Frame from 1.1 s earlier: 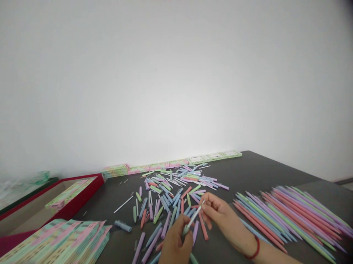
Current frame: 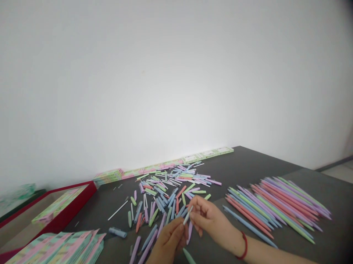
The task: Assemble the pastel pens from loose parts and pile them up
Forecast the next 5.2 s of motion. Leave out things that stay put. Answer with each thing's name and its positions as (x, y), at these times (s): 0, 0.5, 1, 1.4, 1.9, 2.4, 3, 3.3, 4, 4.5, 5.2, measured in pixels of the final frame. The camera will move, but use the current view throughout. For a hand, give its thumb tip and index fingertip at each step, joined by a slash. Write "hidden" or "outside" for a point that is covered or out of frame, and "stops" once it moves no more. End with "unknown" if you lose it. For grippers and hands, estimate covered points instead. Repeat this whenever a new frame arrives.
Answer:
green pen tip section: (189, 256) (190, 253) (202, 191) (198, 196) (189, 216) (189, 226) (188, 231) (189, 234) (191, 236) (188, 221) (182, 220)
left hand: (186, 223)/(187, 238) (182, 218)/(182, 235) (183, 219)/(182, 235) (182, 222)/(183, 237) (182, 229)/(184, 234) (178, 236)/(183, 233) (178, 242)/(185, 238) (178, 244)/(186, 240) (180, 244)/(188, 240) (167, 215)/(162, 198) (178, 215)/(180, 215)
right hand: (187, 214)/(189, 214) (199, 259)/(197, 259) (201, 187)/(205, 195) (197, 190)/(199, 200) (187, 216)/(190, 217) (191, 218)/(202, 237) (192, 230)/(196, 236) (195, 236)/(195, 238) (195, 240)/(197, 238) (191, 222)/(194, 232) (187, 227)/(189, 232)

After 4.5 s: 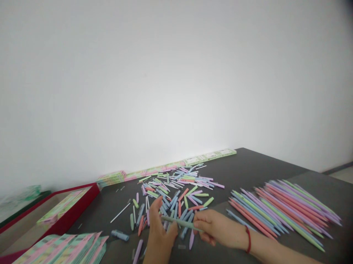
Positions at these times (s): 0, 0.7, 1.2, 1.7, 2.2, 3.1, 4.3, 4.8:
green pen barrel: (171, 219) (165, 217) (166, 215) (164, 216) (164, 212) (163, 213) (160, 213) (164, 215)
green pen tip section: (190, 225) (184, 225) (183, 225) (185, 224) (183, 226) stops
left hand: (169, 218)/(164, 201) (180, 218)/(182, 218) (178, 218)/(182, 216) (176, 217)/(179, 214) (177, 216)/(179, 212) (176, 218)/(177, 216) (171, 215)/(170, 214) (177, 218)/(178, 216)
right hand: (194, 226)/(197, 236) (190, 230)/(192, 236) (188, 230)/(193, 236) (190, 230)/(192, 233) (189, 233)/(189, 238) (188, 234)/(193, 244) (190, 235)/(197, 247) (189, 239)/(186, 232)

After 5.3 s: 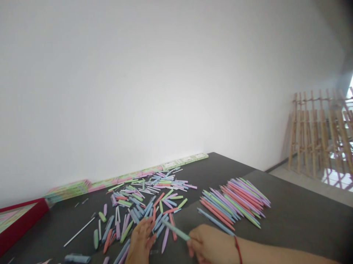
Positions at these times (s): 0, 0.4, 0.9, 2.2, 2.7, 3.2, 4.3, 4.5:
green pen barrel: (170, 226) (199, 211) (199, 205) stops
green pen tip section: (184, 235) (211, 222) hidden (212, 219) stops
second green pen barrel: hidden hidden hidden (170, 248) (175, 254) (178, 259) hidden hidden
left hand: (143, 226)/(146, 220) (149, 229)/(155, 222) (174, 263)/(183, 261) unknown
right hand: (191, 243)/(192, 261) (215, 227)/(217, 223) (200, 210)/(195, 213) (179, 245)/(175, 258) (169, 223)/(166, 232) (156, 230)/(156, 230) (168, 233)/(169, 235) (167, 233)/(169, 237)

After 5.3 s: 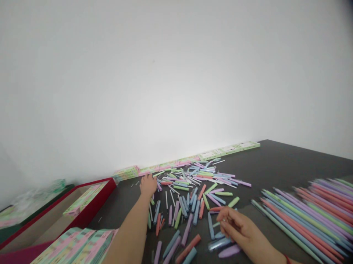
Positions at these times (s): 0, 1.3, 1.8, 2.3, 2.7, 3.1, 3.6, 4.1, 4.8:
left hand: (155, 181)/(152, 177) (168, 191)/(167, 188) unknown

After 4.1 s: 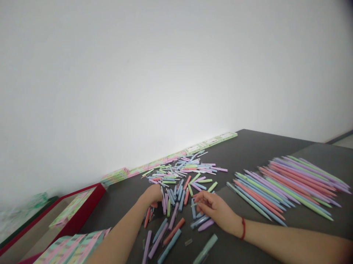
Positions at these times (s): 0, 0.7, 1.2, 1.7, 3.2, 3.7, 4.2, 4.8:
second green pen barrel: (206, 249) (206, 249) (206, 249) (214, 247) hidden hidden (186, 228) (183, 229)
small green clicker piece: hidden (194, 202) (196, 209) hidden hidden hidden hidden hidden
second white ink refill: hidden hidden hidden hidden hidden hidden (172, 190) (205, 222)
right hand: (198, 204)/(196, 205) (200, 204)/(199, 205) (200, 209)/(196, 213) (201, 195)/(202, 200) (206, 195)/(203, 200) (170, 190)/(169, 186) (180, 189)/(180, 189) (183, 196)/(182, 197)

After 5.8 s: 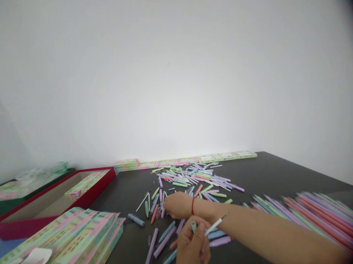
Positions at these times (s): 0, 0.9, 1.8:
second green pen barrel: (194, 227) (188, 221) (192, 223)
second white ink refill: (215, 224) (206, 218) (208, 220)
left hand: (201, 223)/(206, 231) (197, 216)/(200, 224) (200, 219)/(203, 228)
right hand: (171, 212)/(169, 213) (217, 202)/(220, 209) (213, 212)/(214, 215)

